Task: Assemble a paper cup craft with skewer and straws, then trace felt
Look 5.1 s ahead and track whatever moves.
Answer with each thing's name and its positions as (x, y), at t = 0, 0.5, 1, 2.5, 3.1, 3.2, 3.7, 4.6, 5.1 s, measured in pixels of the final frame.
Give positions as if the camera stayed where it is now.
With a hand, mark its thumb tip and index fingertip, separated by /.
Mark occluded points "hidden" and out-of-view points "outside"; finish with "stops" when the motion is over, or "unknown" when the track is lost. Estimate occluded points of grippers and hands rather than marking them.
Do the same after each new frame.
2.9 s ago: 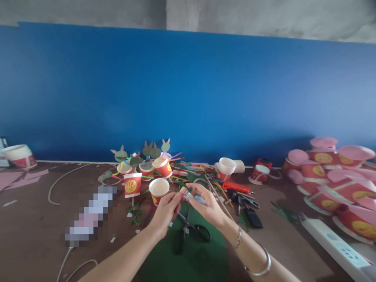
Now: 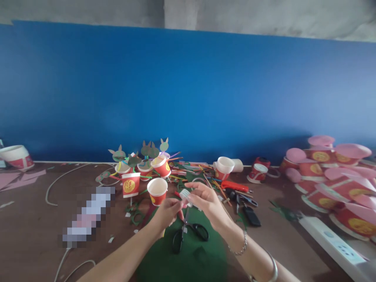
bundle of colored straws: (179, 213) (170, 208) (172, 210) (185, 219) (185, 226) (184, 226) (171, 221) (170, 212) (176, 202)
small clear tape roll: (185, 195) (187, 197) (188, 197) (188, 199) (189, 196) (188, 197) (186, 195) (185, 200) (186, 205)
left hand: (187, 200)/(183, 216) (180, 192)/(178, 204) (181, 196)/(179, 204) (194, 208)/(189, 224) (199, 215)/(195, 226) (198, 214)/(193, 224) (187, 199)/(185, 207) (182, 196)/(181, 200) (181, 199)/(183, 201)
right hand: (188, 194)/(185, 187) (187, 197)/(185, 193) (190, 204)/(184, 195) (185, 198)/(184, 192) (189, 189)/(187, 186) (188, 190)/(186, 186) (187, 193)/(185, 186) (179, 237)/(189, 225) (199, 247)/(191, 224)

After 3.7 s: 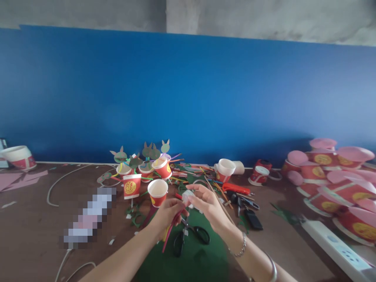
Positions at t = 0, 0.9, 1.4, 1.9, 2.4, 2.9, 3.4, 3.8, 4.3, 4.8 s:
bundle of colored straws: (172, 223) (171, 214) (177, 205) (178, 204) (178, 208) (177, 213) (177, 219) (179, 220) (152, 272) (165, 246)
small clear tape roll: (187, 197) (186, 202) (187, 207) (187, 210) (189, 214) (189, 217) (188, 214) (175, 198) stops
black-handled scissors: (187, 230) (185, 230) (188, 231) (208, 232) (208, 209) (204, 209) (202, 191) (194, 195) stops
left hand: (188, 201)/(186, 209) (183, 198)/(181, 203) (182, 201)/(184, 203) (182, 203)/(186, 204) (184, 206)/(189, 208) (184, 204)/(189, 204) (183, 196)/(178, 200) (183, 198)/(180, 201) (184, 277)/(193, 274) unknown
right hand: (188, 196)/(186, 189) (180, 240)/(190, 228) (200, 251)/(192, 227) (226, 237)/(208, 234) (225, 214)/(209, 210) (220, 215)/(209, 214) (198, 196)/(199, 191) (187, 195)/(191, 188) (189, 192)/(193, 190) (191, 193)/(195, 191)

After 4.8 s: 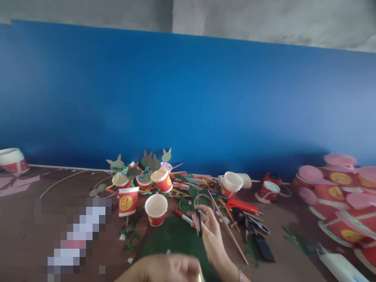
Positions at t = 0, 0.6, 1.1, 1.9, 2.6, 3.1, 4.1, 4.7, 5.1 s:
bundle of colored straws: outside (176, 255) (170, 249) (169, 251) (168, 253) (169, 249) (166, 257) (165, 258) (163, 256)
black-handled scissors: (199, 218) (197, 227) (202, 232) (203, 238) (201, 237) (199, 234) (201, 237) stops
right hand: (194, 214)/(197, 210) (190, 222)/(195, 214) (195, 240)/(197, 230) (195, 253)/(193, 244) (191, 250)/(190, 242) (190, 240)/(191, 228) (193, 252)/(195, 239) (191, 253)/(196, 242) (200, 253)/(197, 237)

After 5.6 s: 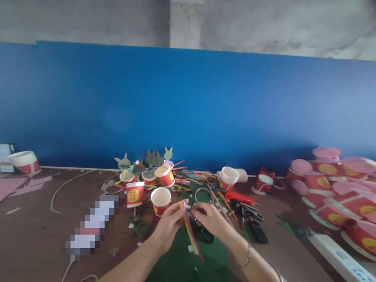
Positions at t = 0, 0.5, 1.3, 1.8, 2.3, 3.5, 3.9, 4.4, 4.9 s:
bundle of colored straws: (190, 231) (192, 225) (191, 223) (195, 220) (191, 212) (191, 221) (191, 224) (192, 226) (189, 223)
left hand: (186, 208)/(188, 202) (190, 219)/(193, 214) (190, 218)/(191, 215) (190, 216)/(191, 213) (182, 206)/(184, 202) (189, 210)/(190, 220) (190, 215)/(190, 228) (192, 214)/(188, 230) (187, 210)/(188, 226)
right hand: (194, 215)/(191, 216) (191, 206)/(193, 211) (191, 216)/(190, 210) (196, 211)/(188, 205) (196, 204)/(191, 204) (193, 206)/(195, 216) (189, 210)/(190, 218) (194, 206)/(190, 207) (192, 210)/(192, 217)

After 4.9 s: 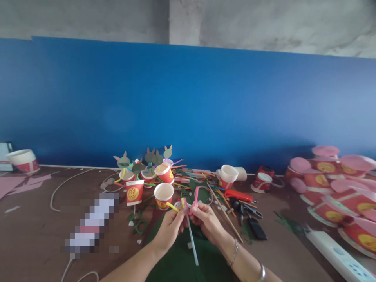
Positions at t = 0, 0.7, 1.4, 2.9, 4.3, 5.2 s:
bundle of colored straws: (189, 221) (191, 218) (186, 220) (187, 220) (195, 213) (202, 205)
red and white paper cup: (163, 196) (163, 196) (163, 196) (163, 196) (164, 197) (170, 203)
left hand: (186, 207)/(187, 223) (191, 212)/(191, 222) (188, 210)/(187, 223) (187, 208)/(184, 218) (175, 204)/(168, 198) (175, 204)/(166, 192)
right hand: (192, 208)/(192, 215) (192, 203)/(193, 211) (191, 206)/(191, 214) (189, 208)/(188, 217) (195, 201)/(193, 206) (207, 193)/(205, 196)

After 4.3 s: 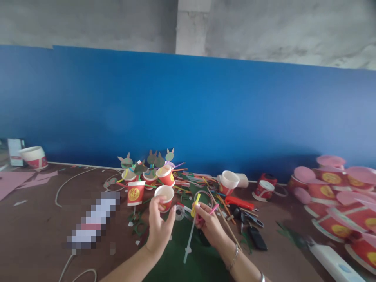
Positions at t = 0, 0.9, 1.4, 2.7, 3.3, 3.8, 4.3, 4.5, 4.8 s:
bundle of colored straws: (194, 218) (202, 210) (196, 209) (185, 214) (189, 207) (191, 211) (191, 214) (190, 215) hidden
red and white paper cup: (164, 198) (171, 203) (181, 212) (177, 212) (179, 210) (177, 211) (179, 213) stops
left hand: (174, 207)/(168, 201) (175, 208)/(166, 195) (183, 220)/(179, 201) (187, 222)/(181, 200) (188, 220)/(182, 198) (185, 223)/(177, 200) (184, 226)/(181, 199) stops
right hand: (194, 205)/(193, 210) (206, 198)/(204, 200) (190, 203)/(184, 204) (180, 209)/(175, 210) (181, 203)/(175, 199) (180, 209)/(180, 213) (186, 211)/(186, 222) (185, 210)/(186, 221) (184, 209)/(187, 221)

